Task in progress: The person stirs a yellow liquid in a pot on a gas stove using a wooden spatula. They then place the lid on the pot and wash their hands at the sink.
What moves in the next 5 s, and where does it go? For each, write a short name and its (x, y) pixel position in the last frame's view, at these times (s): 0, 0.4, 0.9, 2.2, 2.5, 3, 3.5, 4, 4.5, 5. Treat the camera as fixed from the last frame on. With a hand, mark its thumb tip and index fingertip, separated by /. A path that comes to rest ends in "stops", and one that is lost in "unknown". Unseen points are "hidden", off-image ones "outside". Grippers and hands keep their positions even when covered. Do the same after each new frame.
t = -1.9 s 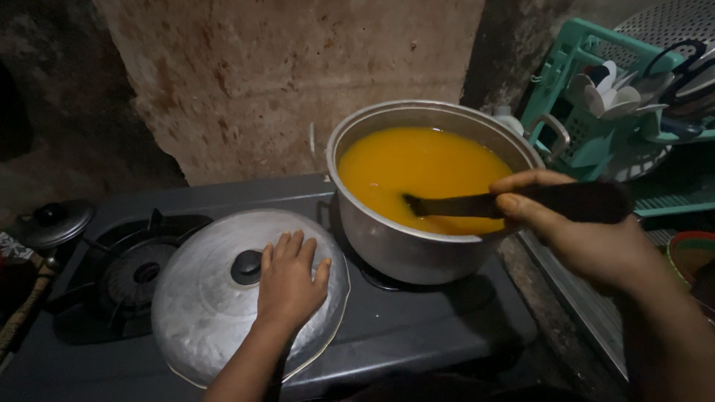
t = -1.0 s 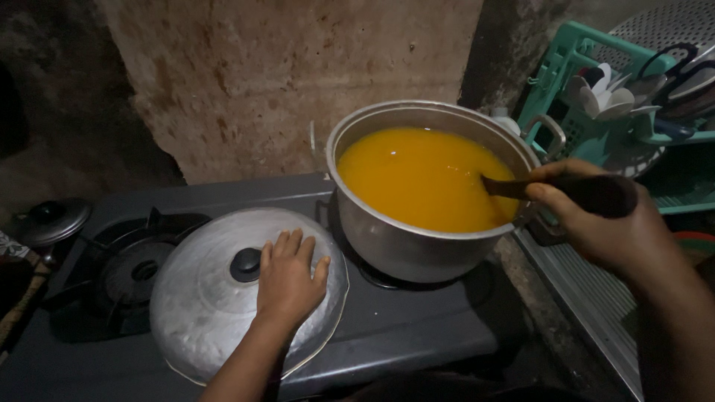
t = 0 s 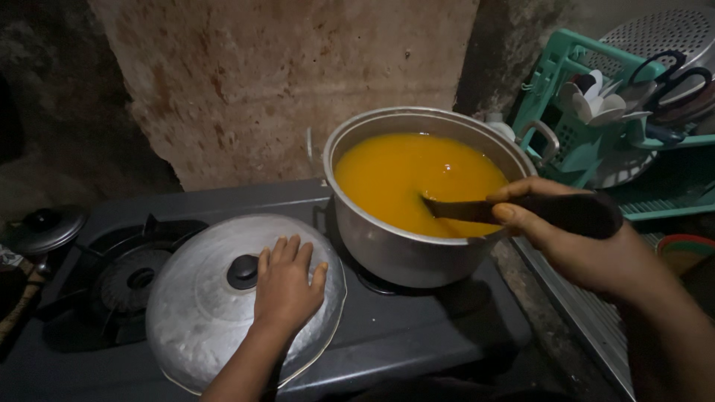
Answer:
dark wooden spatula: (508, 210) (494, 219) (510, 194) (547, 175) (533, 171) (446, 211) (350, 232) (305, 250) (297, 292) (308, 325)
large aluminium lid with black knob: (245, 301) (245, 301) (245, 301) (245, 301) (242, 306) (237, 311) (191, 306) (133, 314) (122, 320) (154, 295)
left hand: (321, 266)/(308, 243) (322, 266)/(308, 243) (321, 268)/(307, 244) (311, 263)/(297, 241) (264, 270)/(260, 261) (242, 286)/(251, 269) (192, 271)/(204, 246) (133, 280)/(150, 251) (122, 281)/(137, 253) (152, 257)/(165, 229)
right hand: (496, 205)/(499, 206) (492, 210)/(490, 212) (549, 184)/(529, 182) (583, 183)/(577, 166) (565, 198)/(555, 169) (469, 253)/(450, 230) (389, 288)/(362, 258) (338, 297)/(316, 274) (319, 344)/(298, 324) (343, 347)/(293, 330)

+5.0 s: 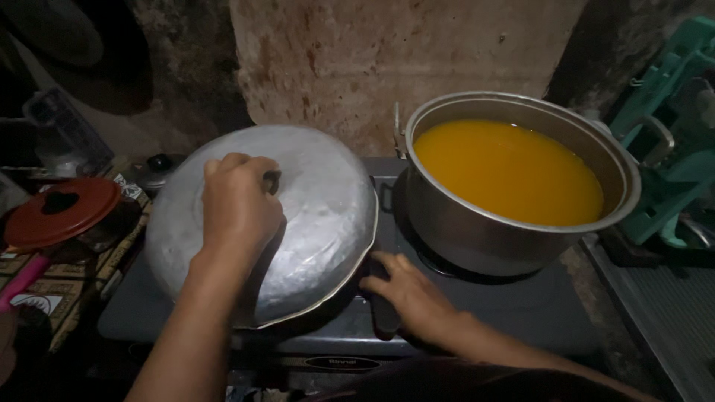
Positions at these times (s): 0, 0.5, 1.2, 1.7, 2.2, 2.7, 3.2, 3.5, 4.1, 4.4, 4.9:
dark wooden spatula: (381, 279) (380, 312) (373, 321) stops
large aluminium lid with black knob: (261, 223) (276, 229) (247, 242) (260, 226) (263, 162) (405, 130) (549, 138) (565, 145) (536, 148) (532, 151) (532, 152)
left hand: (263, 192)/(275, 170) (281, 193)/(293, 177) (256, 210)/(249, 174) (261, 172)/(260, 135) (300, 96)/(304, 42) (433, 39)/outside (606, 54)/(634, 10) (622, 68)/(643, 31) (578, 80)/(588, 58) (574, 88)/(584, 68) (578, 90)/(587, 72)
right hand: (406, 309)/(362, 284) (390, 303)/(362, 287) (321, 217)/(313, 168) (283, 197)/(255, 166) (318, 126)/(297, 87) (450, 69)/(436, 22) (625, 80)/(622, 35) (639, 88)/(634, 51) (593, 91)/(587, 65) (589, 101)/(579, 72) (590, 103)/(584, 79)

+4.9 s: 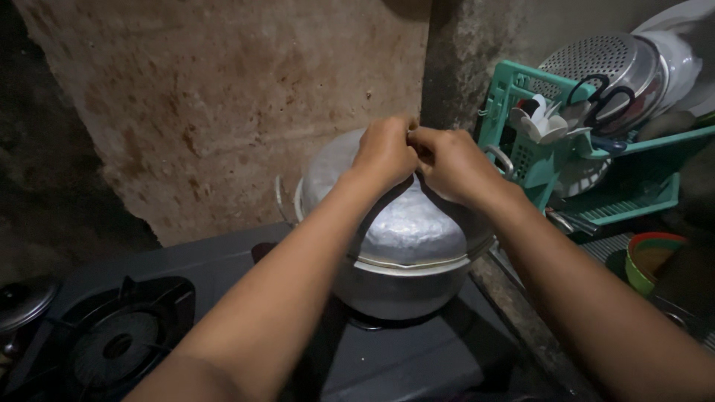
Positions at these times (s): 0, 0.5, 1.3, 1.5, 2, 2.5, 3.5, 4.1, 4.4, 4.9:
left hand: (410, 144)/(413, 130) (406, 146)/(411, 135) (361, 222)/(338, 177) (336, 245)/(320, 191) (301, 290)/(271, 243) (285, 322)/(252, 276) (623, 338)/(634, 259) (714, 384)/outside outside outside
right hand: (417, 156)/(408, 137) (417, 155)/(408, 138) (370, 233)/(384, 172) (350, 248)/(359, 188) (301, 305)/(300, 246) (284, 333)/(284, 279) (649, 346)/(694, 288) outside outside outside

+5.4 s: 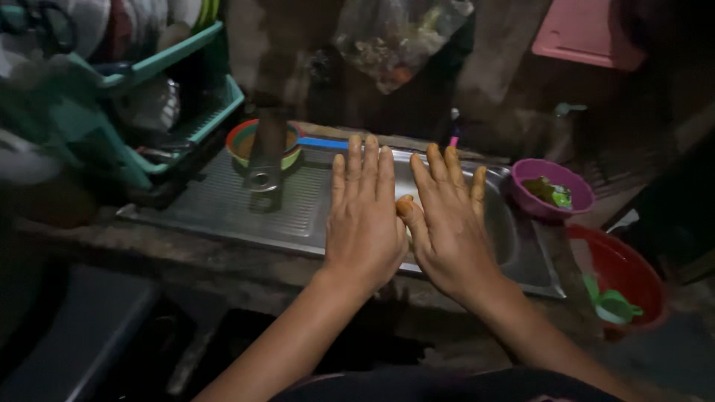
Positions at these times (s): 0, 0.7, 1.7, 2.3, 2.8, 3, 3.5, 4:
cream plastic bowl: (444, 217) (444, 217) (444, 217) (444, 217) (444, 217) (444, 217) (444, 217) (432, 207)
left hand: (399, 202)/(382, 146) (486, 203)/(480, 148) (485, 142)/(483, 96) (498, 137)/(491, 97) (482, 136)/(474, 98) (468, 144)/(458, 107) (343, 181)/(347, 184) (386, 198)/(390, 203)
right hand: (403, 206)/(418, 157) (499, 201)/(515, 158) (495, 137)/(511, 101) (507, 133)/(515, 100) (490, 132)/(495, 101) (475, 137)/(480, 109) (431, 174)/(430, 166) (433, 197)/(432, 205)

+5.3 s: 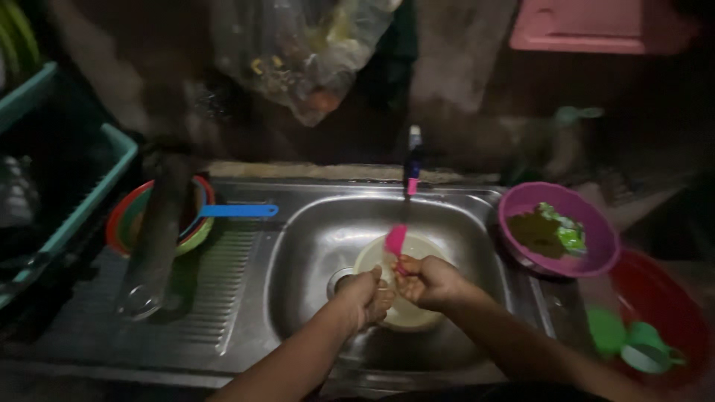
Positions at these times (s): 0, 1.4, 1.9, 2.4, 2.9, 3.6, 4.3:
pink plastic rice spoon: (397, 250) (478, 305) (540, 314) (493, 270) (481, 317) (486, 319) (489, 315)
olive green scouring pad: (535, 233) (529, 275) (530, 285) (468, 180) (429, 181) (437, 159) (433, 164)
left hand: (378, 270)/(385, 283) (451, 280)/(454, 277) (452, 240)/(457, 237) (448, 206)/(458, 209) (433, 219)/(438, 232) (438, 229)/(443, 239) (437, 233)/(443, 242)
right hand: (403, 261)/(396, 257) (530, 295)/(528, 272) (526, 267)/(535, 270) (488, 197)/(485, 164) (448, 178)/(447, 173) (467, 159)/(459, 169) (463, 171)/(454, 173)

